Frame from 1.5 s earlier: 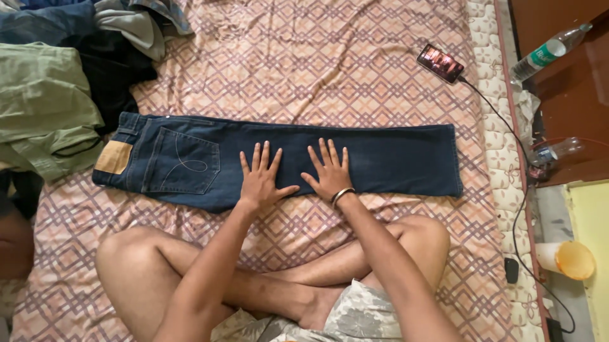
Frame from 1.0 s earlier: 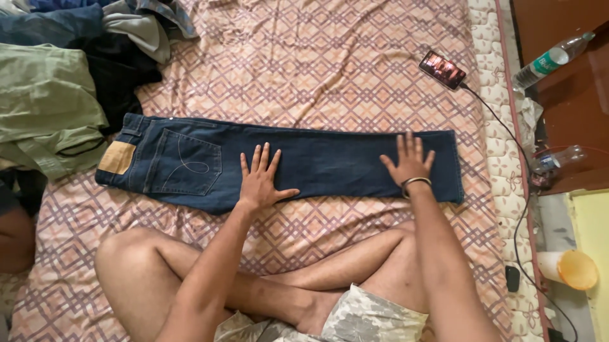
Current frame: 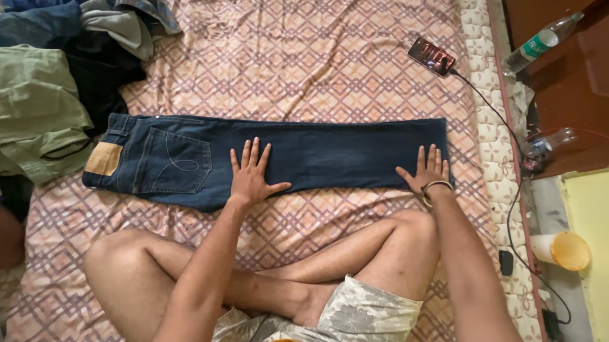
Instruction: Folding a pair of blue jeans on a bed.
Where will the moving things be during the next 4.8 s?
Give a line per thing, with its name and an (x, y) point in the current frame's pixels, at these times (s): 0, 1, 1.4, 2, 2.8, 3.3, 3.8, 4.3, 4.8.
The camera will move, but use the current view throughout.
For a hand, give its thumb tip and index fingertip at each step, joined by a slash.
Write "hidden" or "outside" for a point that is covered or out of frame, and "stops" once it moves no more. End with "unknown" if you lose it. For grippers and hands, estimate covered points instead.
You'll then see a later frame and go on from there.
left hand: (290, 186)/(268, 143) (290, 184)/(267, 143) (288, 184)/(265, 144) (313, 180)/(309, 155) (202, 154)/(166, 130) (307, 164)/(287, 136) (244, 155)/(230, 124) (185, 158)/(153, 130) (141, 156)/(79, 166)
right hand: (395, 170)/(421, 146) (308, 161)/(311, 134) (399, 140)/(420, 123) (312, 168)/(322, 140) (308, 170)/(317, 144) (308, 171)/(315, 143) (307, 171)/(316, 144) (304, 171)/(316, 144) (214, 216)/(216, 185)

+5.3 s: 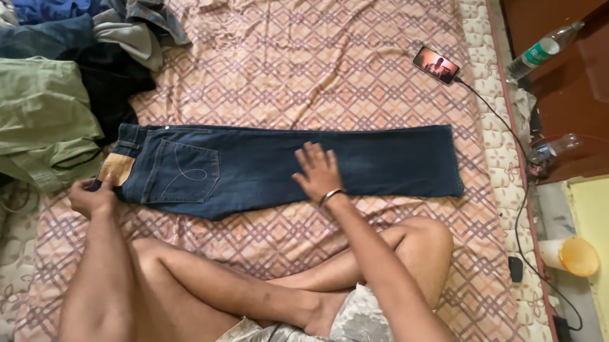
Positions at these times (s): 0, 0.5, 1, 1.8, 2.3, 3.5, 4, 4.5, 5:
left hand: (112, 176)/(91, 184) (207, 165)/(197, 151) (249, 178)/(234, 150) (320, 182)/(318, 155) (253, 169)/(240, 140) (238, 206)/(258, 179) (242, 207)/(262, 181) (240, 207)/(262, 177) (249, 210)/(265, 177)
right hand: (294, 175)/(300, 150) (283, 168)/(297, 141) (372, 157)/(385, 134) (316, 170)/(323, 144) (397, 156)/(418, 134) (448, 167)/(468, 171) (451, 178)/(486, 183) (449, 168)/(459, 169) (452, 168)/(463, 166)

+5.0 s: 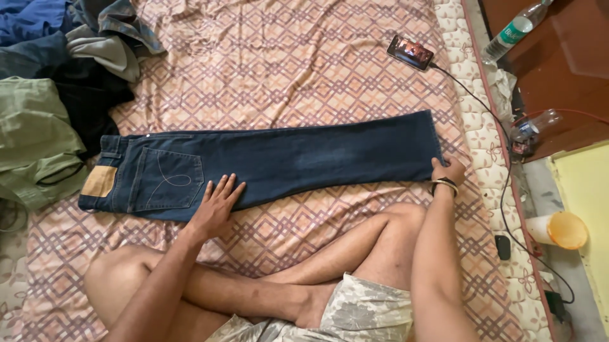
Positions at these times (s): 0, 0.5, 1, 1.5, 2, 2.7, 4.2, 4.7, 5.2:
blue denim jeans: (265, 164) (265, 166) (259, 168) (259, 168) (259, 168) (247, 174) (233, 173) (225, 175) (222, 175)
left hand: (229, 216)/(242, 182) (224, 209)/(243, 182) (251, 211)/(248, 182) (296, 185)/(294, 158) (186, 175)/(160, 152) (194, 174)/(170, 150) (296, 164)/(284, 151) (295, 172)/(281, 155) (290, 171)/(277, 153)
right hand: (433, 159)/(444, 157) (429, 158)/(446, 160) (420, 154)/(434, 142) (295, 167)/(297, 144) (386, 146)/(403, 128) (417, 157)/(435, 145) (333, 196)/(337, 193) (331, 166)/(338, 171) (313, 154)/(329, 132)

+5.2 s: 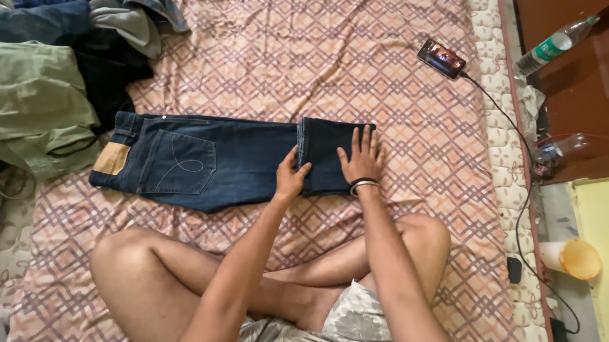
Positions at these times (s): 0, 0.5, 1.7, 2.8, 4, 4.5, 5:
blue denim jeans: (243, 161) (241, 160) (238, 162) (238, 162) (242, 162) (243, 163) (265, 163)
left hand: (311, 164)/(300, 145) (306, 162)/(291, 140) (331, 162)/(329, 139) (297, 177)/(285, 150) (318, 178)/(298, 144) (305, 206)/(289, 174) (305, 208)/(308, 184)
right hand: (338, 150)/(356, 128) (320, 160)/(340, 136) (331, 160)/(336, 137) (354, 168)/(369, 144) (359, 167)/(382, 154) (362, 165)/(381, 152) (387, 160)/(406, 150)

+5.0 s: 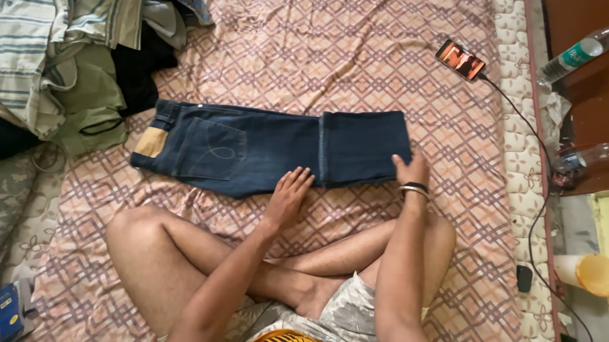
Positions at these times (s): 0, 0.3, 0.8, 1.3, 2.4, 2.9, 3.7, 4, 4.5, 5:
blue denim jeans: (271, 153) (289, 154) (288, 154) (286, 155) (280, 155) (276, 154) (256, 150) (254, 148) (257, 152) (257, 152)
left hand: (306, 198)/(311, 174) (314, 206)/(321, 183) (345, 166)/(332, 154) (351, 163)/(338, 143) (378, 139)/(370, 134) (353, 165)/(363, 139) (351, 135)/(356, 114) (353, 145)/(366, 128) (350, 169)/(352, 137) (346, 163)/(348, 139)
right hand: (393, 157)/(413, 148) (414, 153)/(432, 151) (412, 155)/(431, 146) (407, 160)/(424, 154) (402, 172)/(404, 139) (395, 161)/(418, 146) (341, 166)/(344, 144) (330, 173)/(340, 147) (341, 139)/(354, 120) (348, 148)/(366, 132)

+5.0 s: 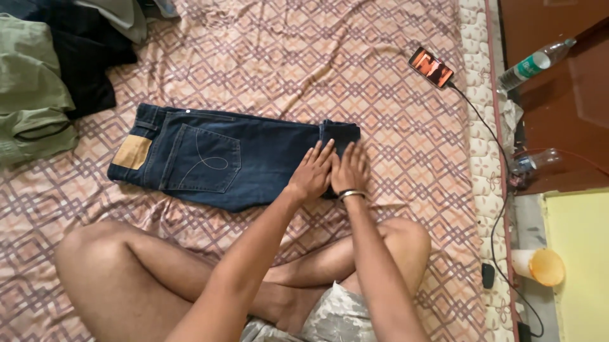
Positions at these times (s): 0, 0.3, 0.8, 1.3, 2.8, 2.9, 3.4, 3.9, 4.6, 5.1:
blue denim jeans: (237, 160) (241, 159) (223, 161) (221, 156) stops
left hand: (332, 172)/(335, 148) (333, 180)/(330, 154) (299, 148)/(311, 148) (300, 139)/(295, 128) (291, 161)/(294, 137) (288, 166)/(291, 142) (287, 170)/(284, 144) (286, 175)/(284, 149) (300, 151)/(304, 127) (289, 170)/(282, 144)
right hand: (333, 156)/(352, 141) (343, 175)/(362, 162) (294, 190)/(308, 154) (291, 195)/(284, 164) (286, 176)/(295, 156) (284, 170)/(293, 148) (280, 149)/(291, 125) (291, 178)/(295, 156) (289, 181)/(297, 158) (297, 177)/(320, 161)

